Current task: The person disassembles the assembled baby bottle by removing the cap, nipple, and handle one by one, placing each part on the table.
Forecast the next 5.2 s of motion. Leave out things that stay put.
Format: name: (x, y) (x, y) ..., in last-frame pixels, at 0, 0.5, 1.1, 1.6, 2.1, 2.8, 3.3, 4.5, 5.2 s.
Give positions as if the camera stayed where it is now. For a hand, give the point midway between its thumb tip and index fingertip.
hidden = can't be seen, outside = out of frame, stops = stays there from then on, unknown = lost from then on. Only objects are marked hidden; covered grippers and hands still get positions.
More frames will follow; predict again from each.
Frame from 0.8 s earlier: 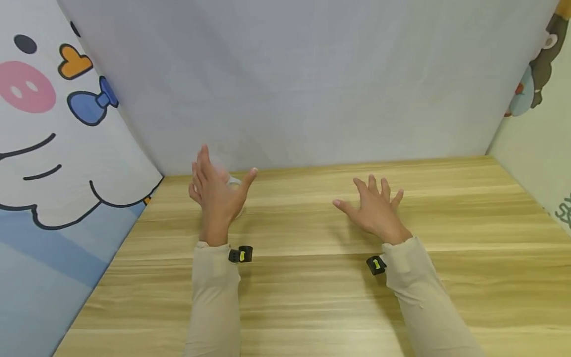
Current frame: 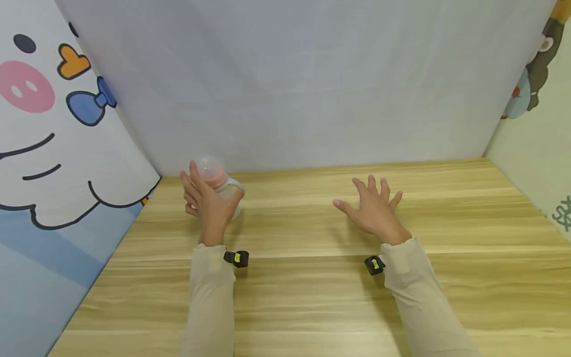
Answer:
clear baby bottle body: (228, 201) (228, 201) (230, 200) (233, 204) (248, 205) (279, 210) (299, 213) (319, 210) (325, 214)
clear dome bottle cap: (209, 167) (210, 166) (213, 165) (216, 164) (235, 158) (284, 164) (309, 168) (339, 176) (344, 177)
nipple with pink collar and straw: (213, 178) (212, 176) (215, 175) (219, 174) (237, 169) (282, 175) (305, 179) (331, 186) (335, 187)
pale blue bottle handle ring: (225, 185) (223, 185) (226, 182) (230, 183) (247, 179) (286, 190) (307, 195) (329, 204) (333, 208)
left hand: (219, 174) (216, 179) (221, 178) (225, 177) (245, 174) (284, 179) (305, 184) (317, 194) (326, 199)

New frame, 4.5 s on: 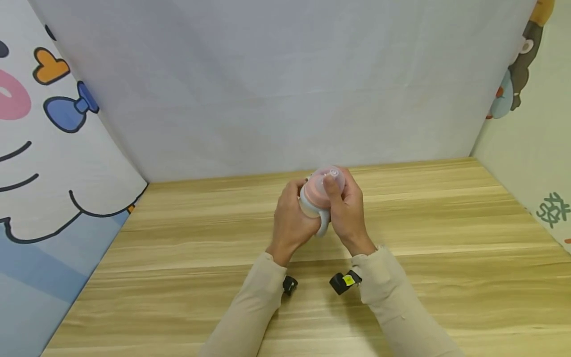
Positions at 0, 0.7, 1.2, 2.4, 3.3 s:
clear dome bottle cap: (329, 179) (333, 181) (336, 181) (339, 180) (349, 166)
nipple with pink collar and straw: (320, 190) (325, 192) stops
left hand: (308, 198) (317, 203) (320, 205) stops
right hand: (317, 175) (323, 175) (327, 172) (333, 167) (340, 162)

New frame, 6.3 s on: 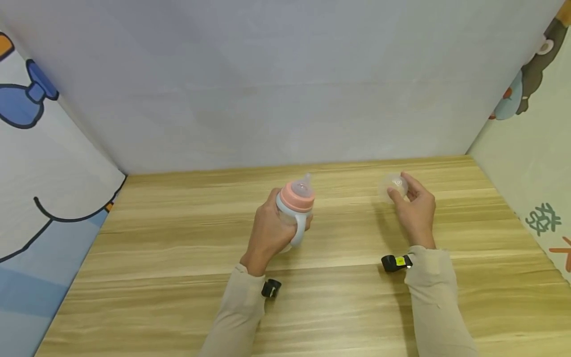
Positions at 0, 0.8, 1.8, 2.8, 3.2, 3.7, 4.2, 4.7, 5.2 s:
nipple with pink collar and straw: (299, 193) (301, 194) (302, 196) (302, 197) (301, 196) (302, 196) (303, 197) (308, 198) (310, 198)
right hand: (387, 180) (384, 184) (383, 187) (384, 188) (386, 186) (388, 173) (374, 165) (361, 165) (346, 168)

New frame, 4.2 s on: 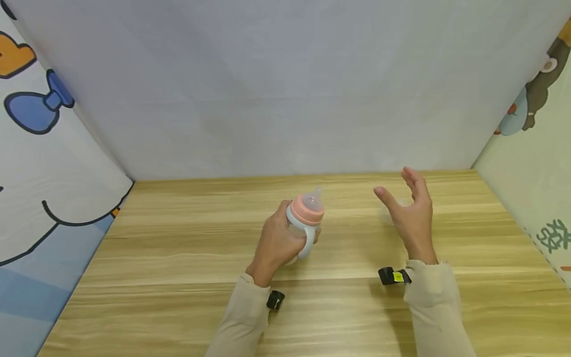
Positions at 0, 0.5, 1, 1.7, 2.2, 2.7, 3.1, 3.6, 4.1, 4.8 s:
clear baby bottle body: (297, 235) (301, 236) (302, 237) (306, 238) (309, 239) (314, 242) (317, 243) (315, 245) (311, 256) (307, 246)
nipple with pink collar and straw: (309, 207) (313, 208) (315, 208) (319, 210) (324, 210) (334, 212) (339, 214) (337, 216) (336, 220) (321, 210)
pale blue bottle handle ring: (304, 227) (308, 229) (310, 230) (314, 231) (316, 233) (321, 239) (323, 239) (322, 241) (318, 247) (312, 238)
left hand: (304, 215) (308, 217) (309, 218) (311, 220) (311, 222) (316, 231) (319, 231) (323, 235) (330, 240) (324, 223)
right hand: (380, 177) (368, 177) (352, 179) (328, 189) (316, 195) (315, 199) (314, 204) (315, 210) (311, 218) (315, 207)

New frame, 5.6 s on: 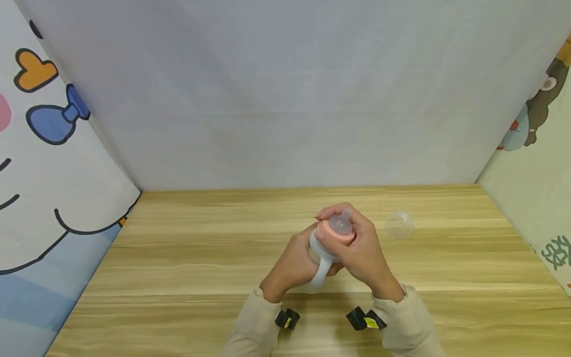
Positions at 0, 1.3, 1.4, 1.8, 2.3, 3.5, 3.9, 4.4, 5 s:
clear baby bottle body: (318, 262) (324, 258) (324, 258) (323, 258) (320, 253) (314, 247) stops
nipple with pink collar and straw: (338, 227) (393, 212) (399, 211) (430, 216) (451, 215) (377, 213) (377, 215) (370, 225) (373, 234)
left hand: (333, 246) (338, 251) (338, 251) (338, 252) (332, 245) (322, 238) stops
right hand: (314, 223) (364, 202) (370, 200) (392, 198) (401, 196) (351, 201) (348, 207) (345, 218) (349, 227)

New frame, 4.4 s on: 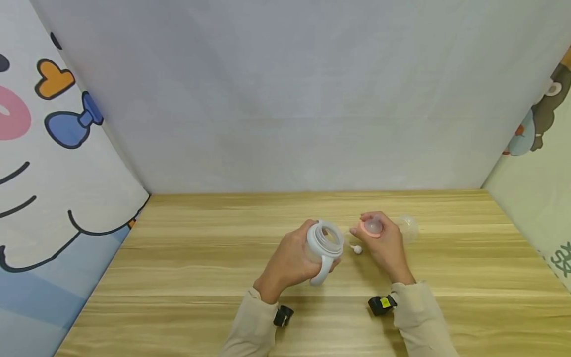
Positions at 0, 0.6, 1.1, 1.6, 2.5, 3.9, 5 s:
clear baby bottle body: (319, 251) (318, 251) (318, 252) (319, 251) (318, 252) (321, 248) (313, 240)
nipple with pink collar and straw: (372, 228) (376, 237) (377, 241) (375, 245) (375, 245) (375, 245) hidden
pale blue bottle handle ring: (326, 251) (325, 251) (326, 252) (326, 251) (325, 253) (330, 247) (348, 233)
right hand: (349, 221) (353, 231) (356, 226) (353, 211) (329, 217) (312, 229) (330, 209)

